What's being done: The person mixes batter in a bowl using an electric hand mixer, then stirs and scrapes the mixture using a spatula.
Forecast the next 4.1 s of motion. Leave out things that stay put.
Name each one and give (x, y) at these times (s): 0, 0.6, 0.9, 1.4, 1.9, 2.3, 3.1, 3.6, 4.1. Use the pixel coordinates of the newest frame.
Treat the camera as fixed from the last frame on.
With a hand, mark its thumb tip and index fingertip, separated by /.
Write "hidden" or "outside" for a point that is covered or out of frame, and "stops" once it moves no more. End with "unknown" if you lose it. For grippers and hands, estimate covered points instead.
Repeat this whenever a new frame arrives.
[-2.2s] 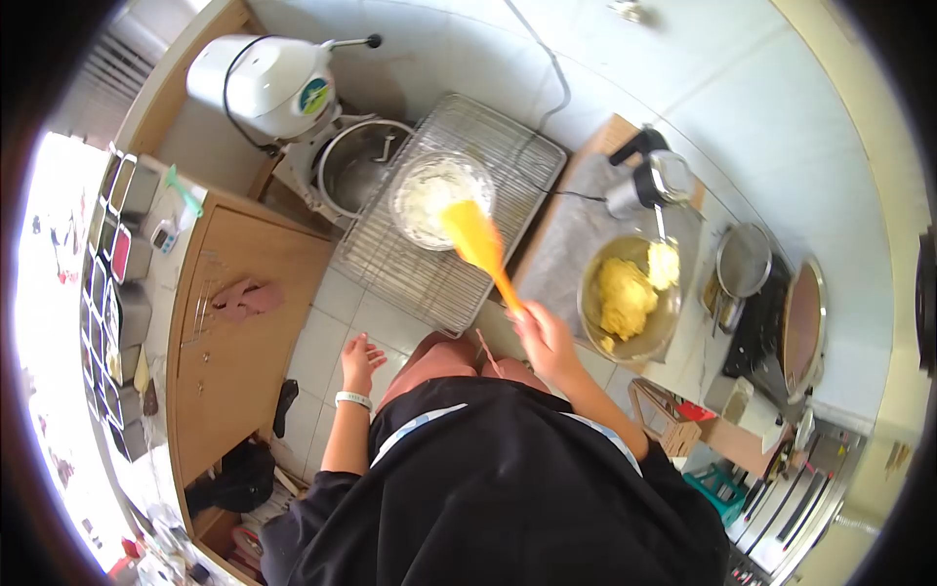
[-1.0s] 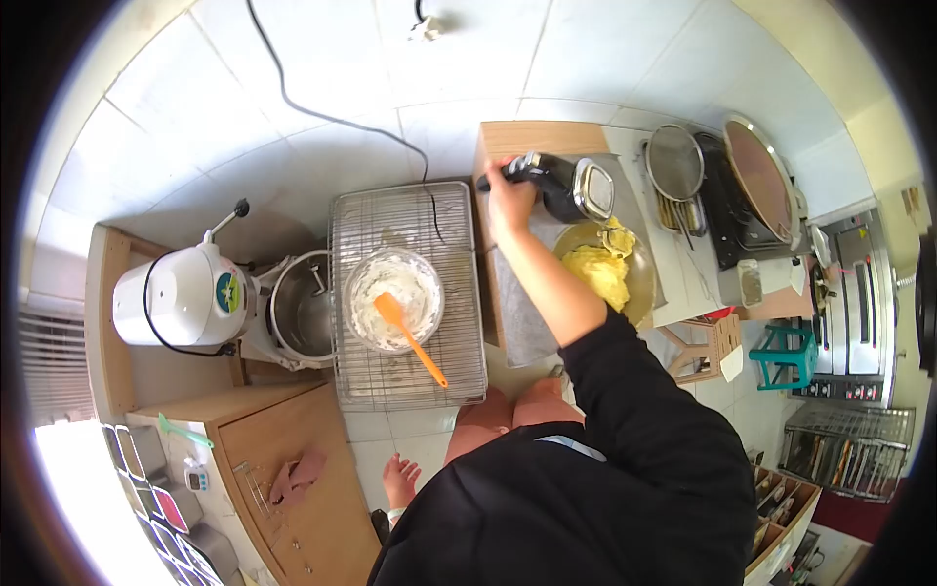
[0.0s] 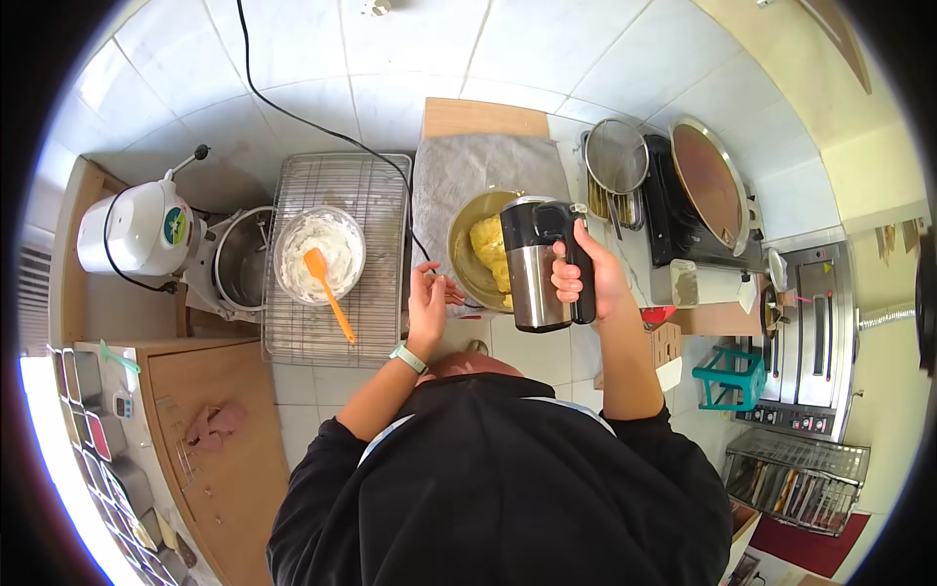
black and steel electric hand mixer: (545, 264) (543, 272) (538, 268) (539, 275) (546, 292) (550, 296) (535, 277) (535, 263) (536, 265)
left hand: (446, 277)/(437, 262) (457, 265)/(443, 240) (456, 265)/(442, 242) stops
right hand: (583, 221)/(566, 252) (579, 225)/(563, 257) (579, 220)/(563, 252) (585, 230)/(566, 261) (595, 253)/(575, 283) (599, 256)/(577, 286) (574, 218)/(559, 250) (570, 204)/(555, 237) (576, 204)/(562, 239)

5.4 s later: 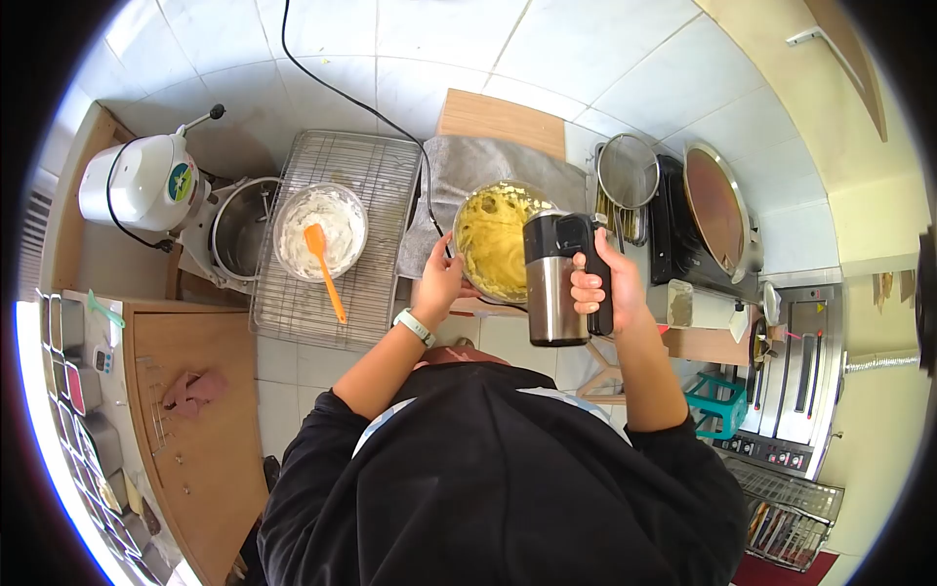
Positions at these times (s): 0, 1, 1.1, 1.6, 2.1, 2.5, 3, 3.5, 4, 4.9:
black and steel electric hand mixer: (562, 275) (536, 282) (535, 286) (544, 284) (539, 280) (536, 260) (548, 253) (543, 275) (541, 276) (547, 255)
right hand: (604, 230)/(586, 262) (588, 246)/(565, 274) (590, 250)/(563, 278) (597, 251)/(571, 276) (600, 246)/(573, 271) (592, 219)/(568, 246) (601, 211)/(580, 238) (596, 237)/(575, 266) (591, 243)/(569, 270) (593, 221)/(569, 246)

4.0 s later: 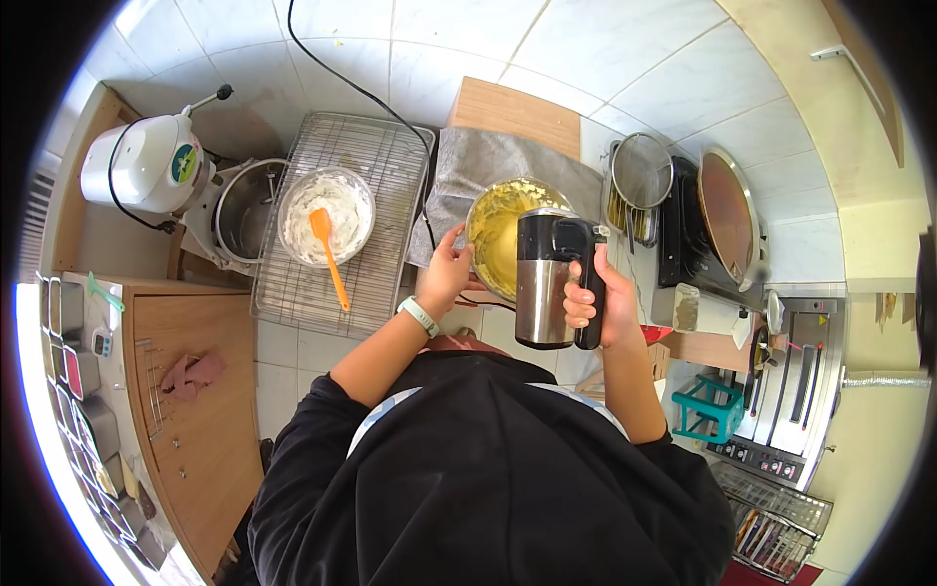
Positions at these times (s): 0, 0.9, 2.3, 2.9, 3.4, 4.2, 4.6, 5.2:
black and steel electric hand mixer: (553, 277) (561, 256) (568, 289) (561, 288) (578, 297) (574, 266) (559, 257) (560, 281)
right hand: (606, 246)/(582, 272) (609, 224)/(584, 248) (624, 247)/(603, 274) (610, 248)/(593, 270) (620, 262)/(605, 284) (624, 231)/(609, 249) (615, 224)/(597, 239) (607, 249)/(589, 264)

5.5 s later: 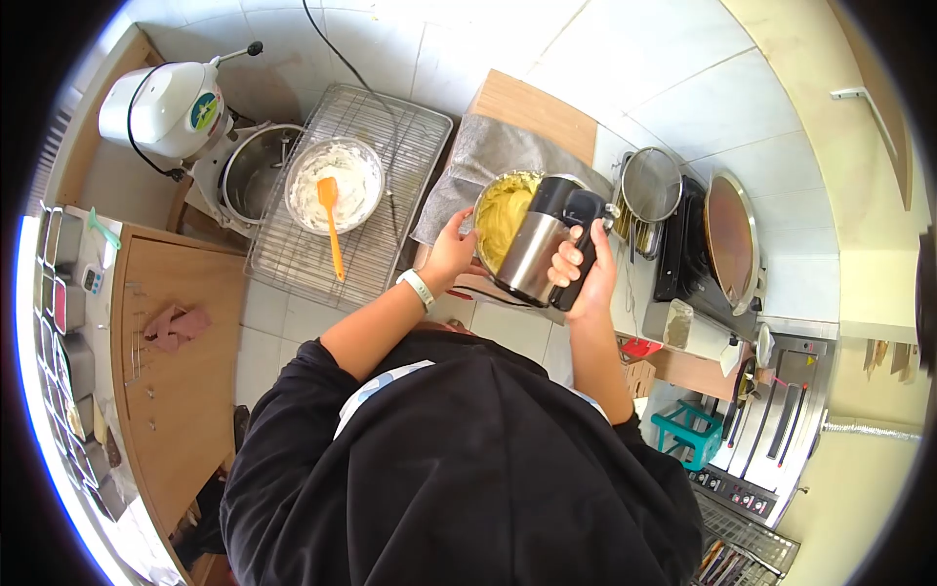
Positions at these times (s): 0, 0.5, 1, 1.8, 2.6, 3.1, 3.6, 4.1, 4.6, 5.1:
black and steel electric hand mixer: (548, 242) (551, 243) (559, 245) (578, 248) (559, 273) (561, 278) (565, 275) (575, 269) (571, 253) (575, 272)
right hand: (603, 225)/(581, 235) (601, 231)/(580, 240) (614, 236)/(593, 243) (628, 226)/(610, 238) (613, 250)/(597, 266) (619, 260)/(600, 274) (619, 259)/(599, 272) (630, 249)/(611, 264) (631, 233)/(611, 248) (638, 249)/(619, 264)

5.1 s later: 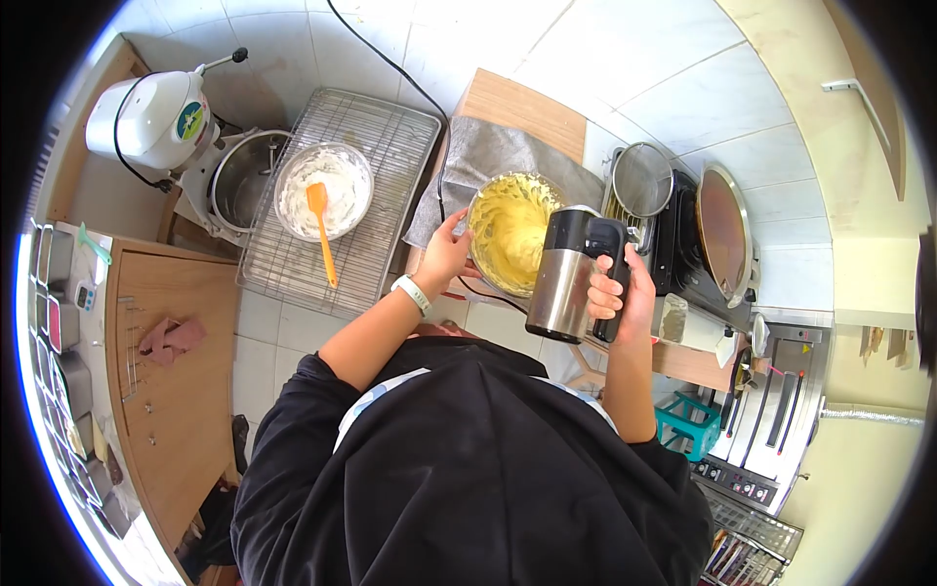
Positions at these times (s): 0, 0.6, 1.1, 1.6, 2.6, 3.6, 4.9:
black and steel electric hand mixer: (571, 272) (608, 267) (537, 225) (585, 213) (553, 260) (570, 264) (565, 265)
right hand: (634, 247)/(615, 264) (679, 247)/(657, 256) (585, 186)/(564, 197) (635, 178)/(618, 189) (605, 239)/(589, 249) (620, 246)/(601, 254) (617, 249)/(598, 255)

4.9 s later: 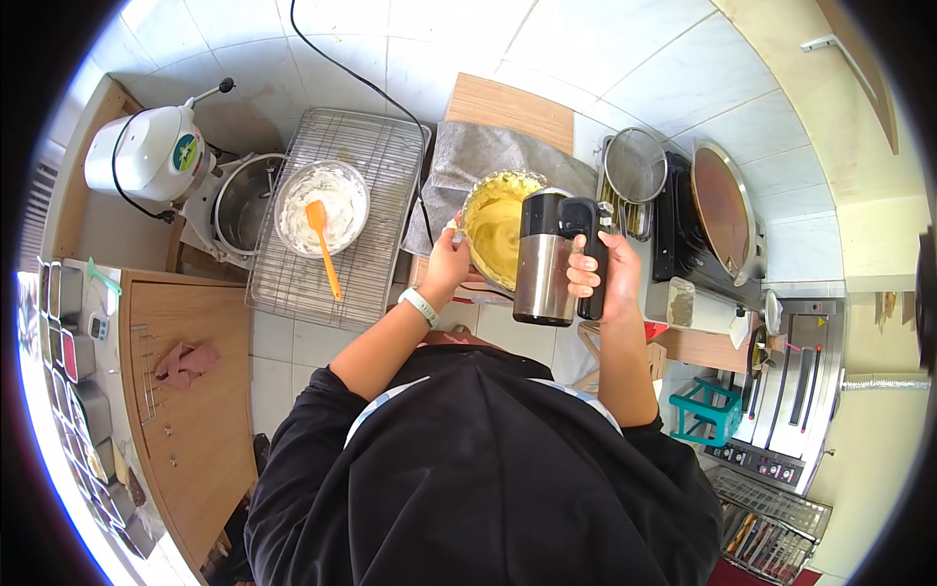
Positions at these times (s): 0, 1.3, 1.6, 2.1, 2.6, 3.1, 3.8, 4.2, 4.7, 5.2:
black and steel electric hand mixer: (553, 256) (560, 257) (556, 256) (554, 237) (567, 258) (571, 261) (583, 260) (570, 251) (566, 246) (575, 251)
right hand: (605, 234)/(586, 243) (614, 237)/(597, 243) (609, 238)/(590, 245) (605, 209)/(583, 219) (628, 232)/(605, 241) (633, 236)/(609, 245) (649, 237)/(624, 244) (631, 223)/(607, 233) (635, 222)/(609, 230) (650, 232)/(623, 240)

